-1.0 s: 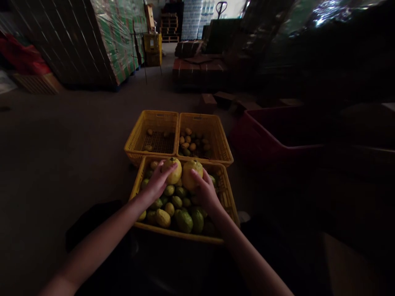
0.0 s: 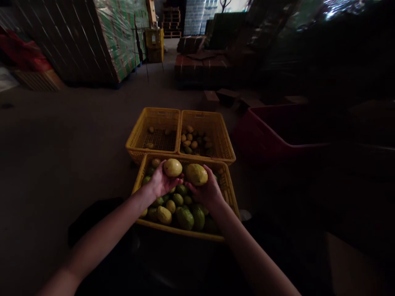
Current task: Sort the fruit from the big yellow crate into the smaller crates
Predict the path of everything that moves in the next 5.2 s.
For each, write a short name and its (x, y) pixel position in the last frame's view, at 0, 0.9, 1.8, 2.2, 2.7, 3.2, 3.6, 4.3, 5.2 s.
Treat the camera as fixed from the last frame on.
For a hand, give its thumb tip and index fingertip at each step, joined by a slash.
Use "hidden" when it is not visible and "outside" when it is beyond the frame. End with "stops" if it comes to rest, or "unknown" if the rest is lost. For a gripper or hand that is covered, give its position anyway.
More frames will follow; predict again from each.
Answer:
smooth yellow lemon with dark blemish: (172, 168) (178, 164) (178, 163) (179, 162) (172, 162) (170, 166) (167, 168) (171, 176) (179, 171)
large greenish-yellow lemon: (196, 174) (201, 167) (201, 167) (201, 168) (201, 169) (206, 174) (200, 174) (202, 189) (209, 177)
left hand: (169, 157)/(180, 167) (184, 178)/(174, 154) (183, 176)/(174, 155) (185, 176)/(175, 154) (166, 151)/(178, 154) (167, 156)/(178, 156) (163, 153)/(173, 156) (169, 153)/(181, 164) (177, 151)/(181, 155)
right hand: (202, 163)/(193, 168) (193, 177)/(204, 158) (194, 178)/(204, 157) (195, 178)/(204, 157) (204, 167)/(201, 161) (211, 162)/(204, 163) (210, 159)/(197, 162) (208, 168)/(192, 175) (218, 161)/(206, 161)

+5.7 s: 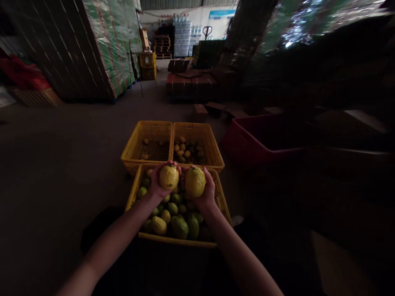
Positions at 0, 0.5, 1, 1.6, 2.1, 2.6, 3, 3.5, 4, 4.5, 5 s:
smooth yellow lemon with dark blemish: (169, 177) (168, 172) (168, 173) (170, 174) (170, 174) (170, 185) (169, 189) (169, 189) (169, 170) (172, 170) (165, 176)
large greenish-yellow lemon: (195, 182) (198, 178) (198, 178) (198, 177) (198, 178) (202, 188) (202, 194) (202, 194) (199, 182) (197, 174) (186, 181)
left hand: (167, 162)/(168, 163) (165, 162)/(171, 150) (167, 163)/(175, 151) (169, 162)/(177, 152) (169, 163)/(176, 152) (170, 169)/(177, 174) (172, 174)/(177, 184) (172, 174)/(177, 184) (166, 162)/(174, 157) (166, 164)/(172, 160) (164, 163)/(169, 164)
right hand: (201, 167)/(192, 166) (208, 166)/(199, 158) (207, 166)/(196, 158) (206, 166)/(194, 158) (206, 166)/(196, 160) (208, 172)/(197, 173) (206, 178)/(194, 181) (206, 179)/(194, 181) unknown

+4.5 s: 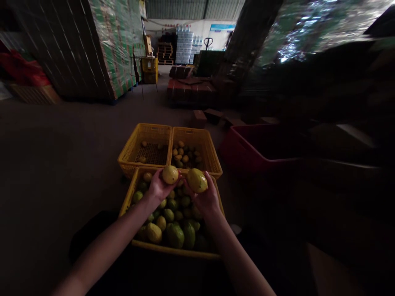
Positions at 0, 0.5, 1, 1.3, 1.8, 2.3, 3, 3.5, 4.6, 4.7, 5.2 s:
smooth yellow lemon with dark blemish: (170, 174) (164, 180) (145, 194) (146, 194) (157, 184) (155, 191) (152, 182) (155, 183) (162, 185) (163, 185) (159, 181)
large greenish-yellow lemon: (197, 180) (187, 186) (181, 202) (181, 201) (181, 193) (186, 198) (185, 187) (182, 186) (194, 188) stops
left hand: (165, 168)/(171, 164) (163, 167)/(169, 168) (143, 183)/(149, 181) (143, 179)/(150, 178) (154, 173)/(159, 173) (157, 175)/(159, 179) (151, 175)/(159, 170) (154, 175)/(162, 170) (161, 172)/(169, 169) (161, 173)/(170, 167) (155, 174)/(163, 168)
right hand: (201, 170)/(199, 171) (188, 182)/(186, 173) (177, 199)/(173, 186) (180, 193)/(172, 183) (184, 180)/(178, 180) (189, 181)/(179, 183) (192, 178)/(181, 172) (188, 178)/(182, 170) (206, 173)/(192, 170) (205, 173)/(192, 171) (198, 178)/(188, 175)

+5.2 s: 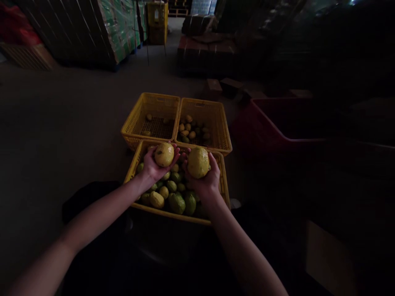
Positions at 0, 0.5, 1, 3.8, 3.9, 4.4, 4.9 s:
smooth yellow lemon with dark blemish: (164, 155) (163, 157) (160, 153) (154, 127) stops
large greenish-yellow lemon: (198, 162) (203, 165) (201, 161) (199, 123) stops
bumpy yellow lemon: (157, 200) (157, 200) (157, 200) (157, 200) (157, 200) (161, 196) (212, 181)
left hand: (160, 146)/(169, 141) (160, 141)/(166, 139) (153, 143)/(162, 136) (143, 193)/(150, 186) (144, 194)/(155, 185) (155, 203)/(163, 195) (171, 184)/(172, 179)
right hand: (207, 152)/(196, 149) (205, 152)/(196, 150) (203, 153)/(193, 148) (193, 211)/(189, 203) (193, 211)/(189, 203) (190, 206)/(188, 197) (213, 166)/(207, 168)

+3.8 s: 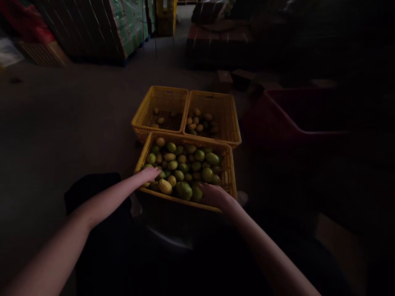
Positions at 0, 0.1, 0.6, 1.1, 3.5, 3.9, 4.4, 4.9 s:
bumpy yellow lemon: (165, 187) (165, 187) (171, 183) (222, 166) (231, 154) (207, 160) (198, 144) (196, 151)
small green lemon: (171, 147) (171, 147) (171, 147) (171, 147) (175, 143) (173, 146) (171, 137) (176, 143)
left hand: (153, 181)/(160, 175) (154, 182)/(164, 174) (165, 189)/(172, 183) (180, 172)/(181, 168) (179, 140)/(174, 140) (169, 135)/(182, 146) (182, 147)/(175, 133) (184, 155)/(182, 131)
right hand: (201, 198)/(197, 191) (201, 197)/(197, 191) (198, 193)/(196, 184) (222, 153)/(216, 155) (233, 143)/(228, 143) (208, 146)/(200, 150) (189, 157)/(199, 138) (192, 160)/(198, 145)

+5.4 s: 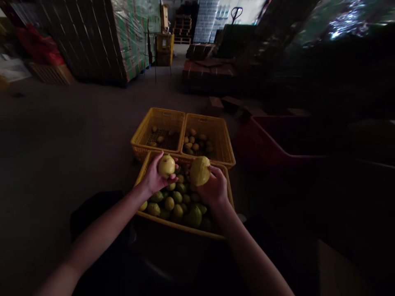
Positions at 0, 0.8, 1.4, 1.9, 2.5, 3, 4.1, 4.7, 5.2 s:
bumpy yellow lemon: (200, 171) (197, 181) (200, 186) (194, 176) (191, 180) (196, 164) (190, 170) (190, 165) (190, 171)
small green lemon: (167, 166) (174, 180) (174, 176) (166, 173) (168, 170) (168, 159) (172, 164) (174, 158) (174, 162)
left hand: (165, 152)/(176, 160) (181, 166)/(183, 178) (179, 162)/(182, 171) (165, 162)/(167, 164) (162, 165)/(172, 164) (173, 167)/(164, 151) (179, 170)/(174, 159) (171, 159)/(169, 154) (180, 167)/(177, 160)
right hand: (207, 164)/(198, 162) (196, 166)/(198, 171) (201, 168)/(195, 178) (196, 166)/(192, 167) (193, 171)/(190, 175) (188, 173)/(201, 158) (190, 169)/(187, 166) (195, 168)/(194, 161) (190, 171)/(187, 167)

